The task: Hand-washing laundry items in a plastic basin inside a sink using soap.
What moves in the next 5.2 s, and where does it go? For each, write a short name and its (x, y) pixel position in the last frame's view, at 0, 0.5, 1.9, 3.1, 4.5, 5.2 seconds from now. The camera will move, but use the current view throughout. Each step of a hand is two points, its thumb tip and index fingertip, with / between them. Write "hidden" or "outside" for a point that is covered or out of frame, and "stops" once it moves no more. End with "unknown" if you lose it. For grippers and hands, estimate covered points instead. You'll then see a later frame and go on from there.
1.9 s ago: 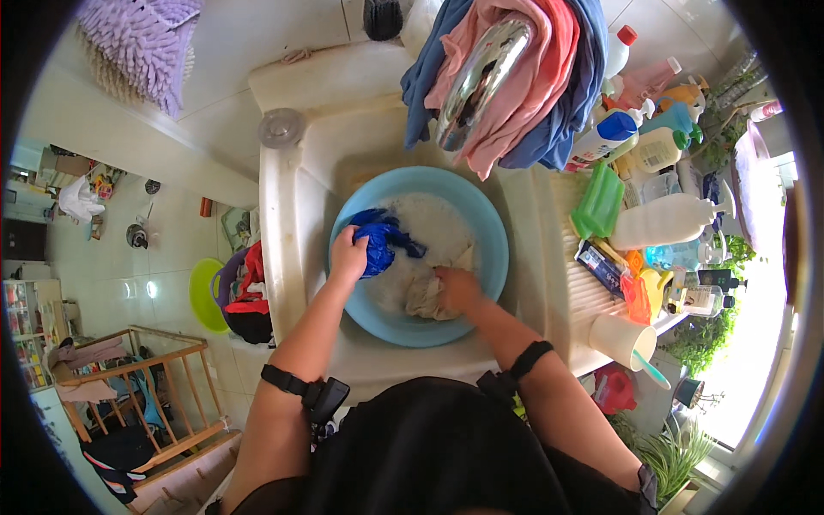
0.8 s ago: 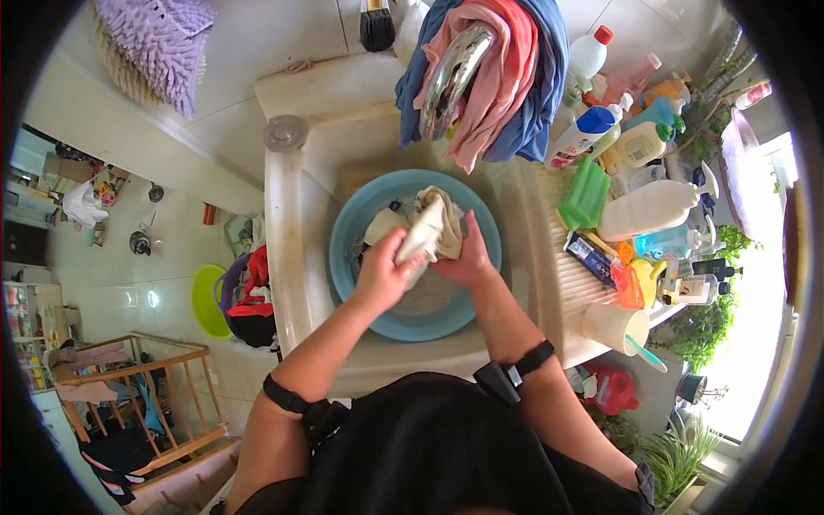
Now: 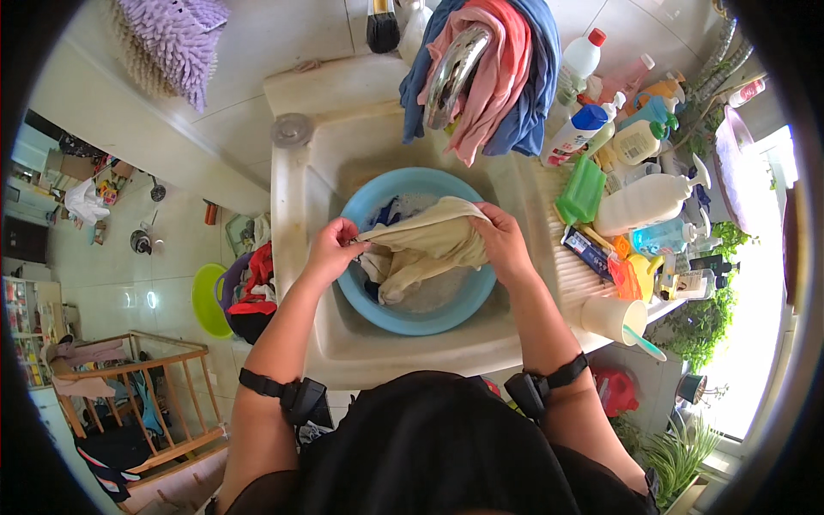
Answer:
cream printed shirt: (425, 247) (383, 266) (425, 234) (416, 267) (404, 254) (414, 260)
left hand: (371, 244)/(362, 236) (375, 254)/(381, 244) (400, 194)/(438, 193) (351, 240)/(364, 246) (413, 289)/(431, 246) (372, 228)/(371, 225)
right hand: (469, 217)/(457, 210) (413, 277)/(413, 241) (429, 238)/(403, 248) (480, 250)/(463, 240) (405, 245)/(413, 232) (478, 245)/(478, 231)

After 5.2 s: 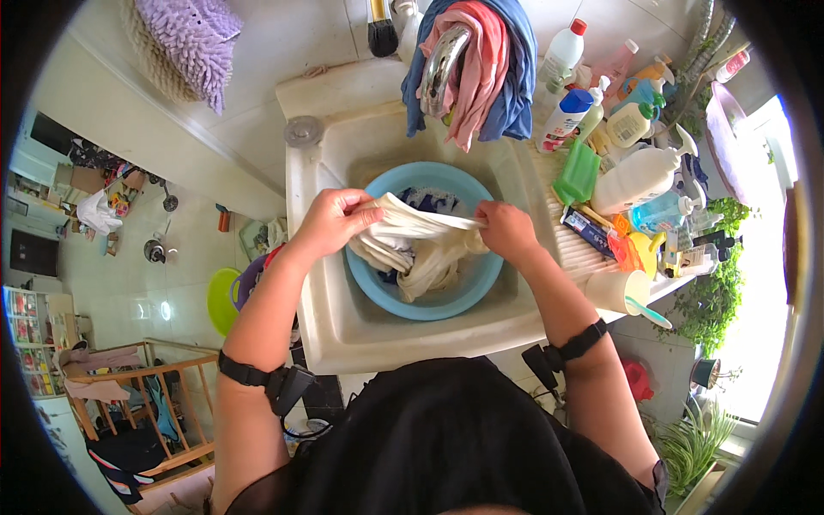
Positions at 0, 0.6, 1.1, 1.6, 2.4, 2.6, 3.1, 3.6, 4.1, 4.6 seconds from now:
cream printed shirt: (418, 245) (430, 175) (429, 108) (422, 210) (450, 233) (435, 217) (459, 218) (441, 223) (486, 257) (454, 244)
large green soap bar: (577, 173) (577, 173) (577, 173) (577, 173) (577, 173) (577, 173) (577, 173) (580, 165) (570, 172) (436, 176)
left hand: (377, 214)/(377, 212) (319, 123)/(329, 125) outside (343, 158)/(337, 158) (428, 208)/(420, 194) (479, 263)/(470, 239) (501, 253)/(499, 247) (579, 203)/(564, 144) (549, 202)/(548, 142) (464, 208)/(430, 174)
right hand: (480, 229)/(478, 217) (535, 97)/(511, 104) outside (513, 199)/(507, 175) (446, 213)/(434, 201) (464, 194)/(444, 184) (477, 207)/(461, 189) (467, 243)/(458, 218) (480, 233)/(474, 209) (442, 203)/(429, 193)

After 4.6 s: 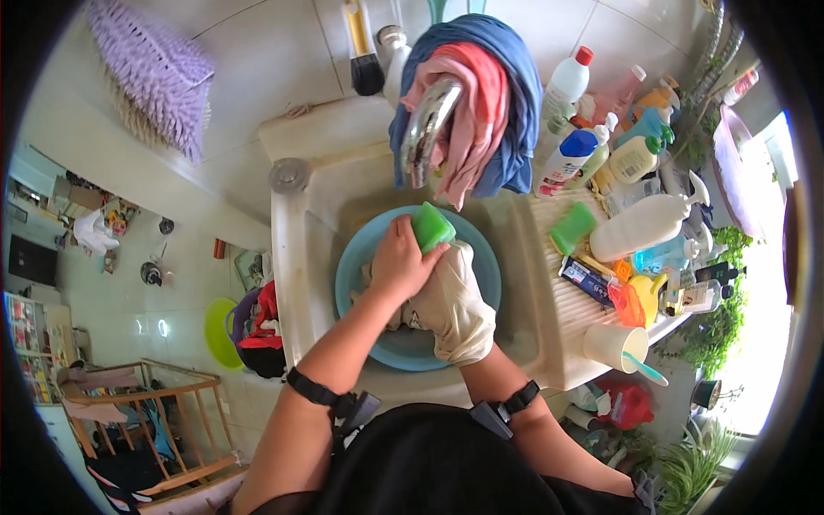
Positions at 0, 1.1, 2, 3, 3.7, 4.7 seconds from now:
cream printed shirt: (448, 301) (443, 313) (414, 300) (450, 300) stops
large green soap bar: (430, 229) (431, 246) (428, 282) (434, 275) (425, 243) (418, 266)
left hand: (459, 262)/(424, 224) (460, 265)/(425, 247) (387, 236)/(390, 229) (461, 306)/(454, 269) (447, 279)/(444, 253) (423, 239)/(412, 217)
right hand: (436, 259)/(423, 247) (414, 281)/(412, 259) (425, 312)/(429, 278) (429, 260)/(416, 245) (431, 248)/(410, 243) (435, 259)/(416, 246)

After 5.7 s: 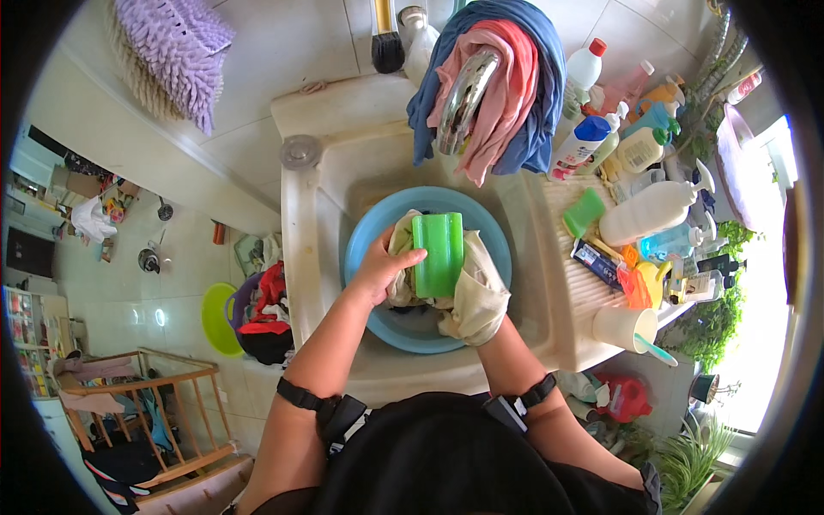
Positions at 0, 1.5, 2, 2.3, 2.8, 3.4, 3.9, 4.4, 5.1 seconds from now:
cream printed shirt: (466, 286) (462, 279) (468, 278) (466, 278) (482, 288) (461, 281) (452, 292) (473, 255) (460, 282)
large green soap bar: (438, 255) (405, 236) (367, 242) (388, 239) (468, 264) (416, 250) (432, 255) (469, 260) (438, 266)
left hand: (423, 250)/(417, 223) (427, 233)/(401, 213) (366, 225)/(384, 223) (395, 222)/(393, 222) (485, 283)/(453, 239) (431, 209)/(434, 226) (454, 247)/(427, 238) (478, 274)/(474, 239) (456, 227)/(430, 212)
right hand: (453, 251)/(445, 243) (460, 263)/(438, 259) (485, 246)/(458, 245) (475, 246)/(451, 244) (471, 238)/(451, 235) (463, 250)/(452, 238) (460, 251)/(440, 241) (468, 229)/(452, 224) (461, 240)/(444, 235)

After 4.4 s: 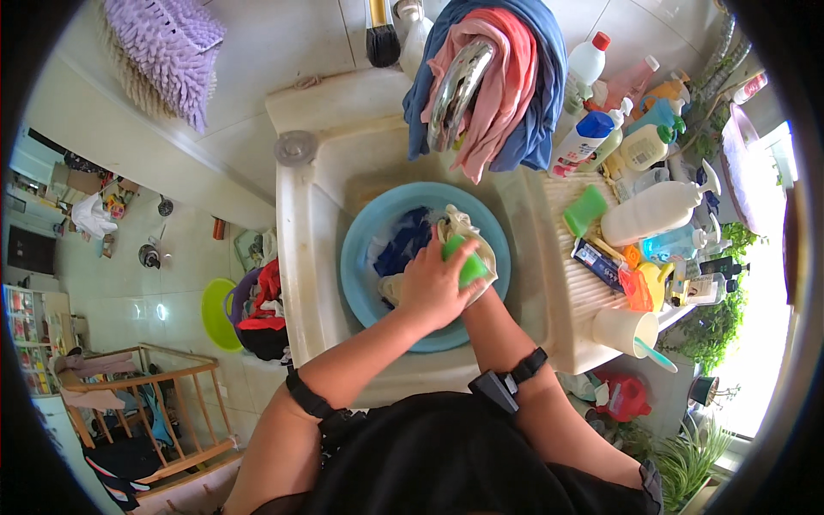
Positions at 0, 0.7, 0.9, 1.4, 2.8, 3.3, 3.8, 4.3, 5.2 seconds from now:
cream printed shirt: (469, 252) (455, 281) (452, 274) (448, 263) (436, 236) (435, 230) (456, 282) (459, 284) (467, 294)
large green soap bar: (463, 259) (433, 264) (420, 267) (410, 256) (408, 315) (459, 272) (432, 238) (441, 222) (464, 253)
left hand: (473, 274)/(469, 238) (451, 225)/(425, 208) (442, 226)/(426, 224) (429, 232)/(428, 226) (419, 325)/(435, 273) (474, 280)/(489, 216) (452, 228)/(436, 182) (454, 231)/(438, 189) (488, 276)/(481, 220)
right hand: (464, 226)/(447, 221) (456, 238)/(439, 233) (456, 237)/(441, 234) (461, 232)/(446, 219) (478, 200)/(449, 197) (459, 233)/(432, 225) (455, 232)/(431, 221) (462, 228)/(426, 221) (436, 250)/(417, 236)

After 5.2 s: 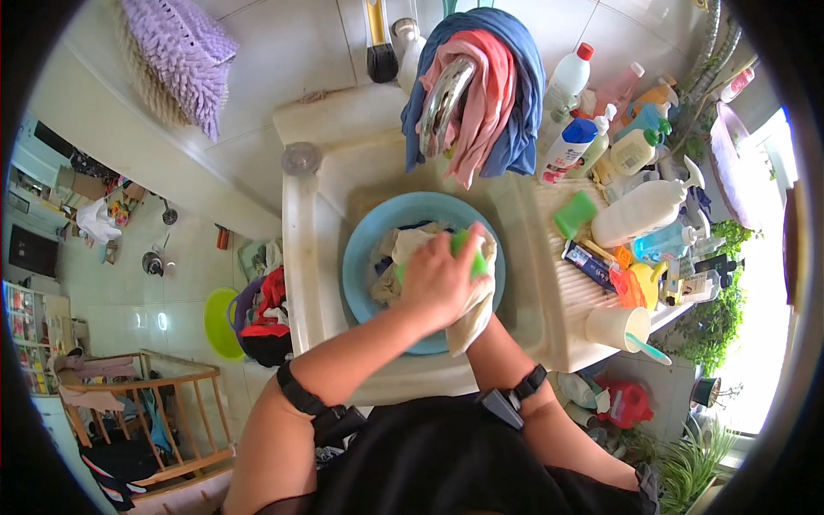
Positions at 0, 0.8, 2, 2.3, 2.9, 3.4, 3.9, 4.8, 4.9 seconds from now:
cream printed shirt: (463, 294) (449, 239) (473, 264) (400, 262) (455, 238) (435, 248) (447, 225) (433, 257) (453, 251)
large green soap bar: (461, 255) (401, 316) (465, 230) (470, 238) (432, 200) (426, 231) (425, 270) (423, 233) (429, 261)
left hand: (484, 277)/(476, 224) (390, 281)/(425, 286) (486, 244)/(461, 189) (484, 264)/(488, 215) (448, 221)/(424, 172) (437, 269)/(439, 244) (427, 261)/(423, 226) (419, 238)/(443, 234) (424, 239)/(436, 222)
right hand: (433, 251)/(417, 239) (444, 208)/(434, 205) (477, 242)/(434, 224) (486, 237)/(443, 218) (449, 234)/(428, 218) (416, 255)/(423, 230) (451, 207)/(443, 210) (423, 263)/(439, 238) (451, 243)/(458, 227)

